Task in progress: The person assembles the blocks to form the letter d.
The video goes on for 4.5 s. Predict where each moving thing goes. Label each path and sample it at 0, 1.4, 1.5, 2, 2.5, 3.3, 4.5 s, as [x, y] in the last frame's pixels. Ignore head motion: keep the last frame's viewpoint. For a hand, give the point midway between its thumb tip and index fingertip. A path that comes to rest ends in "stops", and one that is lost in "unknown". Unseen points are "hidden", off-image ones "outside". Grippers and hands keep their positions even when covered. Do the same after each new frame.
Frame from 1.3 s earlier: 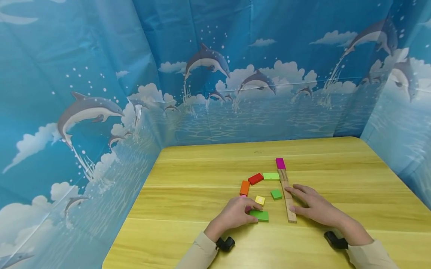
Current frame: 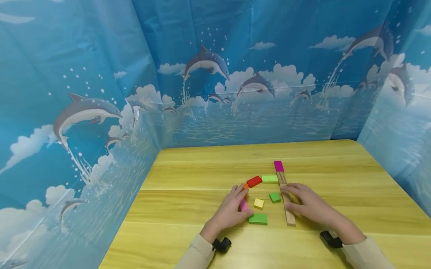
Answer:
small green square block: [275, 197] [274, 197] [274, 197] [276, 200] [277, 203] [275, 215] [272, 219]
right hand: [289, 195] [278, 197] [279, 197] [279, 201] [281, 205] [278, 216] [274, 223]

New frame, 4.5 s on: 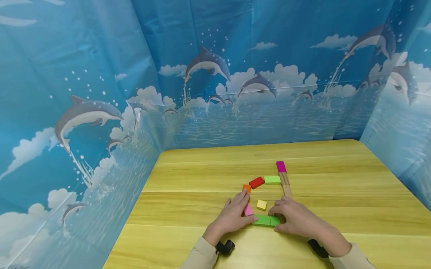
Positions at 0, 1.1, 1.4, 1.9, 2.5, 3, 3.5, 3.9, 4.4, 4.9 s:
small yellow square block: [261, 205] [261, 205] [261, 205] [261, 205] [263, 204] [271, 206] [279, 209] [282, 212] [284, 215] [284, 219]
right hand: [277, 224] [271, 204] [267, 202] [266, 206] [268, 206] [276, 207] [284, 209] [288, 212] [289, 216] [290, 220]

